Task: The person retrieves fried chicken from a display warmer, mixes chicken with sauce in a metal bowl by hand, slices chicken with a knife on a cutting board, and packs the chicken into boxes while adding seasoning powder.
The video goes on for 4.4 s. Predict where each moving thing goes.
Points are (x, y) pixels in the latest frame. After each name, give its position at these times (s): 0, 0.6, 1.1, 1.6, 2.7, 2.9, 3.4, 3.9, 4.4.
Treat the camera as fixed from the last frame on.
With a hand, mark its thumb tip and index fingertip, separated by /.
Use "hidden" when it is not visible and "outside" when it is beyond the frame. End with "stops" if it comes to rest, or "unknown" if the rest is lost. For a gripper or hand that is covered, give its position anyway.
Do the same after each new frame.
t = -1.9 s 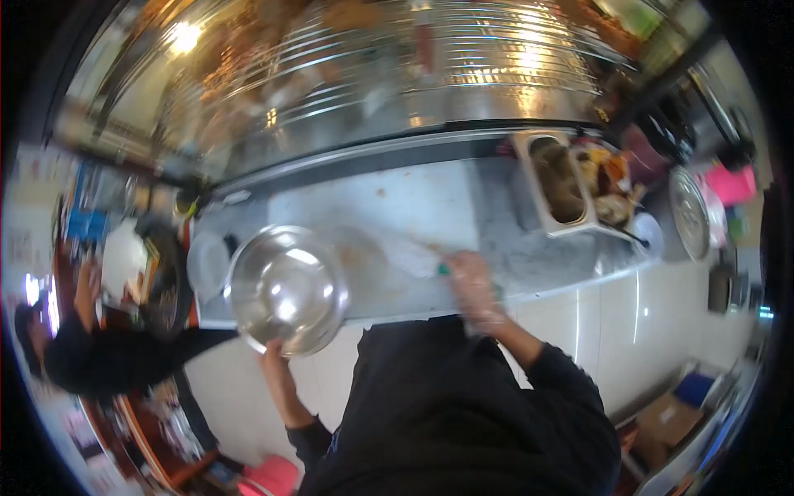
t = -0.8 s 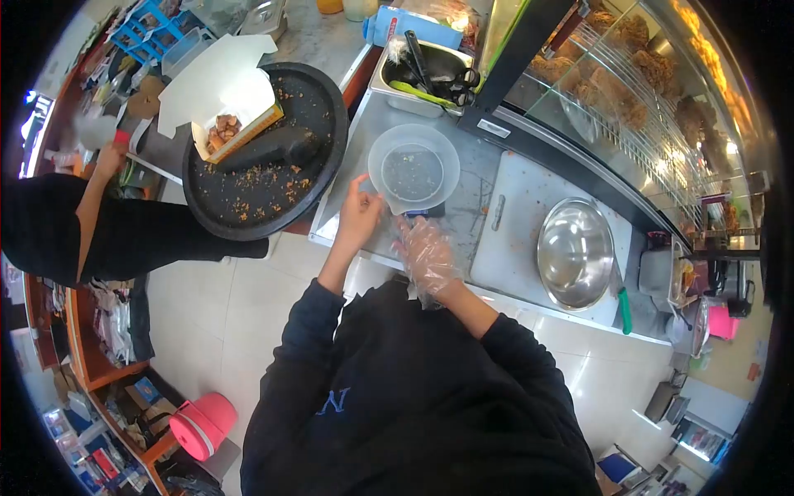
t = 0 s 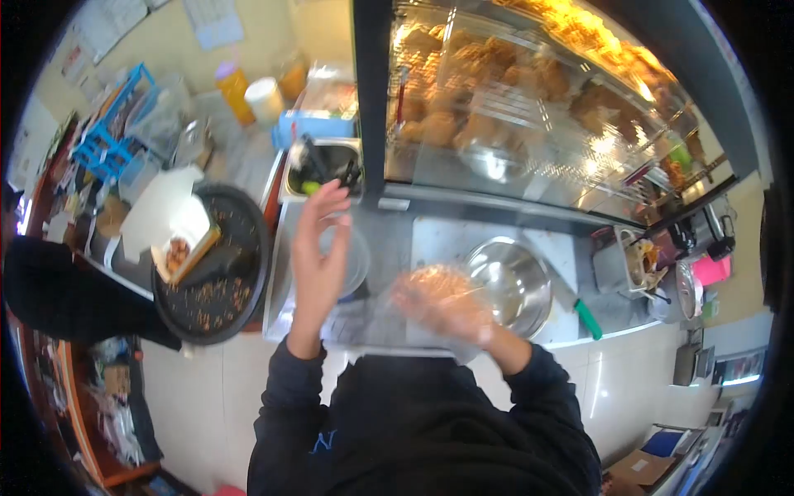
sliding glass door with red handle: (471, 105) (457, 107) (564, 140) (649, 170) (637, 179) stops
handful of fried chicken pieces: hidden hidden hidden hidden hidden hidden hidden (401, 224) (319, 262)
left hand: (346, 217)/(334, 183) (445, 125)/(407, 88) (561, 172)/(550, 122) (626, 198)/(629, 151) (345, 249)/(335, 224) (327, 266)/(315, 239) (262, 304)/(243, 277) (203, 358)/(188, 335) (184, 363)/(172, 345)
right hand: (399, 292)/(395, 279) (662, 160)/(663, 157) (688, 179)/(690, 178) (692, 166)/(696, 153) (576, 36)/(576, 23) (581, 36)/(581, 21) (617, 86)/(613, 55) (360, 217)/(359, 209) (311, 273)/(315, 258)

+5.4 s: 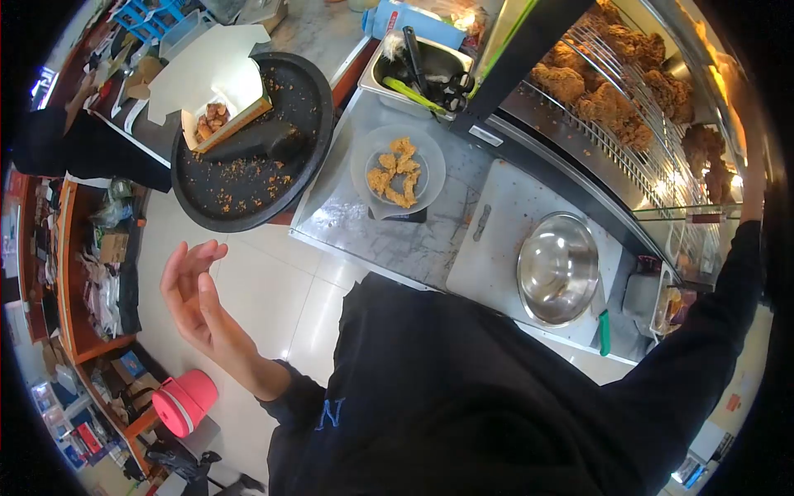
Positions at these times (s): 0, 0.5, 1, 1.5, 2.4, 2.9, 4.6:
clear plastic container: (398, 171) (398, 171) (398, 171) (398, 171) (398, 171) (424, 164) (397, 170)
handful of fried chicken pieces: (396, 174) (396, 174) (396, 174) (396, 174) (396, 174) (428, 167) (399, 185)
handful of fried chicken pieces: hidden (709, 144) (415, 142) (492, 142) hidden hidden hidden
left hand: (201, 277)/(182, 242) (198, 279)/(183, 246) (189, 282)/(176, 252) (192, 265)/(180, 234) (195, 279)/(180, 244) (255, 217)/(248, 176) (187, 286)/(172, 256)

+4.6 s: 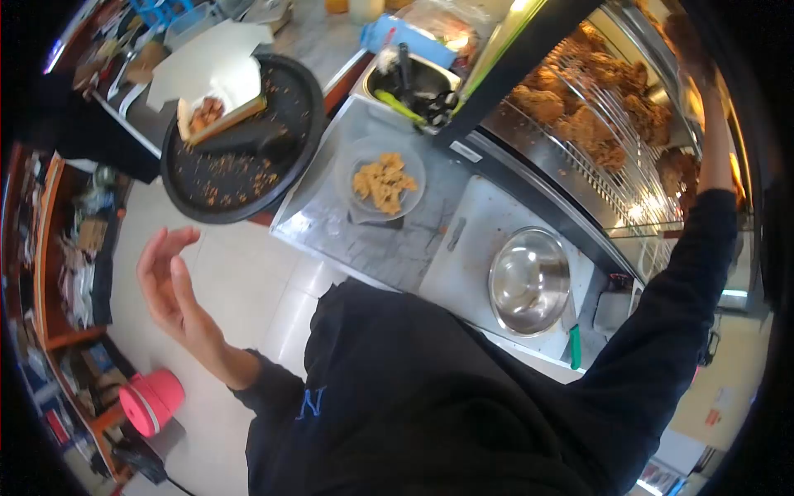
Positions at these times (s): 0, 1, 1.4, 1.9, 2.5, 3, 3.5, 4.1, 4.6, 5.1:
clear plastic container: (381, 180) (381, 180) (381, 180) (381, 180) (381, 180) (381, 180) (401, 179) (561, 290) (591, 280) (597, 285)
handful of fried chicken pieces: hidden (361, 187) (381, 184) (381, 184) (381, 184) (381, 184) (397, 181) (473, 238) (529, 286) (529, 286)
left hand: (174, 259)/(163, 228) (156, 302)/(146, 276) (155, 286)/(147, 259) (185, 278)/(173, 245) (171, 309)/(155, 280) (162, 285)/(153, 260) (240, 217)/(242, 190) (536, 287)/(541, 264) (584, 275)/(581, 253) (628, 366)/(634, 361)
right hand: (683, 15)/(689, 23) (356, 193)/(356, 170) (647, 93)/(654, 70) (668, 40)/(660, 29) (650, 40)/(647, 31) (624, 104)/(644, 91) (432, 182)/(436, 166) (549, 310)/(557, 293) (590, 299)/(588, 293) (621, 372)/(623, 369)

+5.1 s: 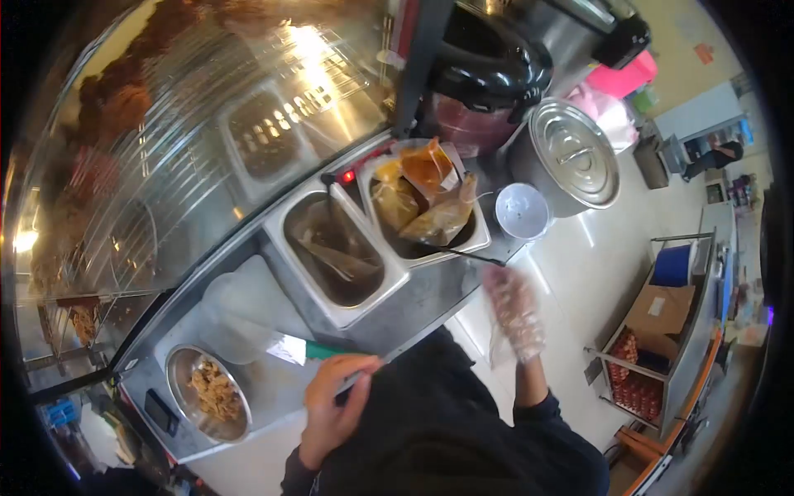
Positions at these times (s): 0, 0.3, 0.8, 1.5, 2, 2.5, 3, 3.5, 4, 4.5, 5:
small brown sauce bag: (443, 217) (455, 212) (456, 213) (432, 272) (433, 252) (436, 252) (443, 232) stops
large orange sauce pouch: (429, 167) (429, 167) (429, 167) (429, 167) (429, 167) (429, 167) (431, 184) (444, 184) (442, 184) (443, 163) (269, 340)
left hand: (364, 378)/(367, 361) (463, 228)/(459, 199) (457, 221)/(447, 213) (431, 268)/(423, 247) (439, 266)/(429, 247) (441, 261)/(430, 242) (440, 203)/(427, 202) (459, 187)/(438, 172) (454, 179)/(439, 177) (451, 154)/(440, 149) (264, 446)/(210, 433)
right hand: (480, 279)/(484, 265) (483, 206)/(491, 178) (465, 221)/(472, 207) (466, 273)/(459, 239) (466, 267)/(454, 241) (473, 255)/(462, 234) (453, 178)/(453, 171) (468, 187)/(468, 166) (492, 175)/(487, 162) (502, 194)/(498, 173) (508, 228)/(506, 213)

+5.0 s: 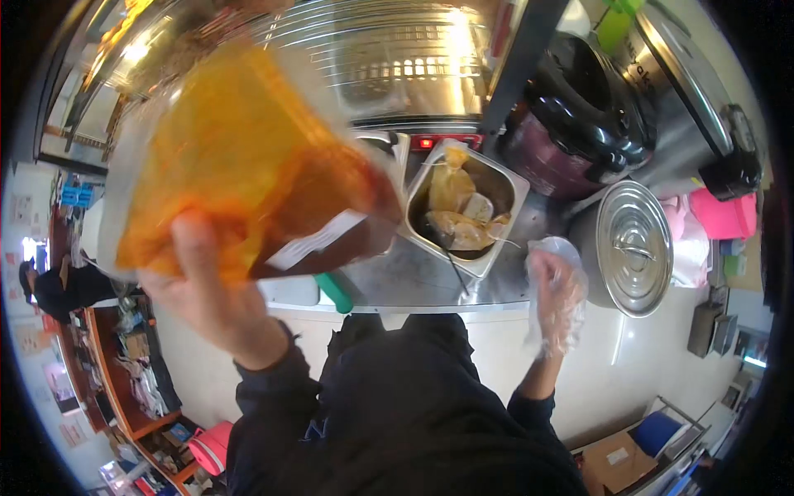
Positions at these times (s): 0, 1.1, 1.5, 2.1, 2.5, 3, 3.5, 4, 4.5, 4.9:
large orange sauce pouch: (254, 174) (132, 326) (120, 343) (138, 343) (137, 318) (139, 308) (147, 294) (144, 289) stops
black ladle: (449, 257) (150, 288) (111, 288) (109, 282) (114, 276) (156, 282) (160, 271) (162, 265) stops
left hand: (194, 223)/(175, 201) (114, 323)/(116, 324) (99, 351)/(110, 345) (110, 358)/(117, 336) (122, 339)/(127, 328) (122, 315)/(127, 315) (129, 299)/(133, 299) (127, 293)/(131, 292) stops
right hand: (528, 266)/(535, 253) (175, 291)/(184, 289) (141, 306)/(140, 297) (140, 321)/(142, 320) (135, 293)/(146, 291) (184, 277)/(190, 294) (191, 264)/(193, 280) (193, 256)/(194, 271) stops

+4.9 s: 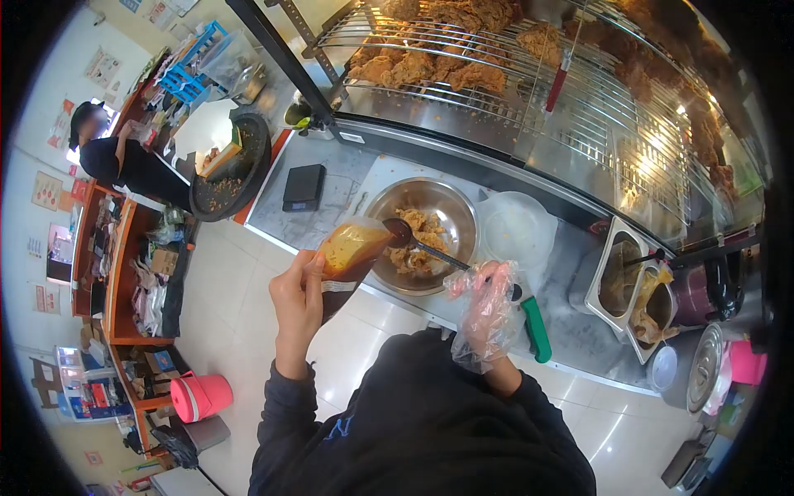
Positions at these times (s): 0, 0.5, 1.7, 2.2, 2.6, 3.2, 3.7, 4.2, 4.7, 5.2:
large orange sauce pouch: (350, 259) (348, 263) (326, 264) (314, 262) (316, 258) (347, 258) (353, 253) stops
black ladle: (434, 252) (434, 245) (454, 263) (433, 252) stops
left hand: (317, 255)/(319, 259) (315, 260)/(319, 266) (296, 264)/(300, 254) (281, 266)/(285, 252) (284, 261)/(289, 249) (315, 252)/(317, 260) (325, 244)/(323, 252) stops
right hand: (507, 270)/(477, 284) (516, 272)/(489, 281) (471, 289)/(472, 292) (443, 291)/(447, 291) (450, 287)/(454, 284) (505, 273)/(477, 282) (506, 273)/(478, 282) (501, 271)/(472, 282) stops

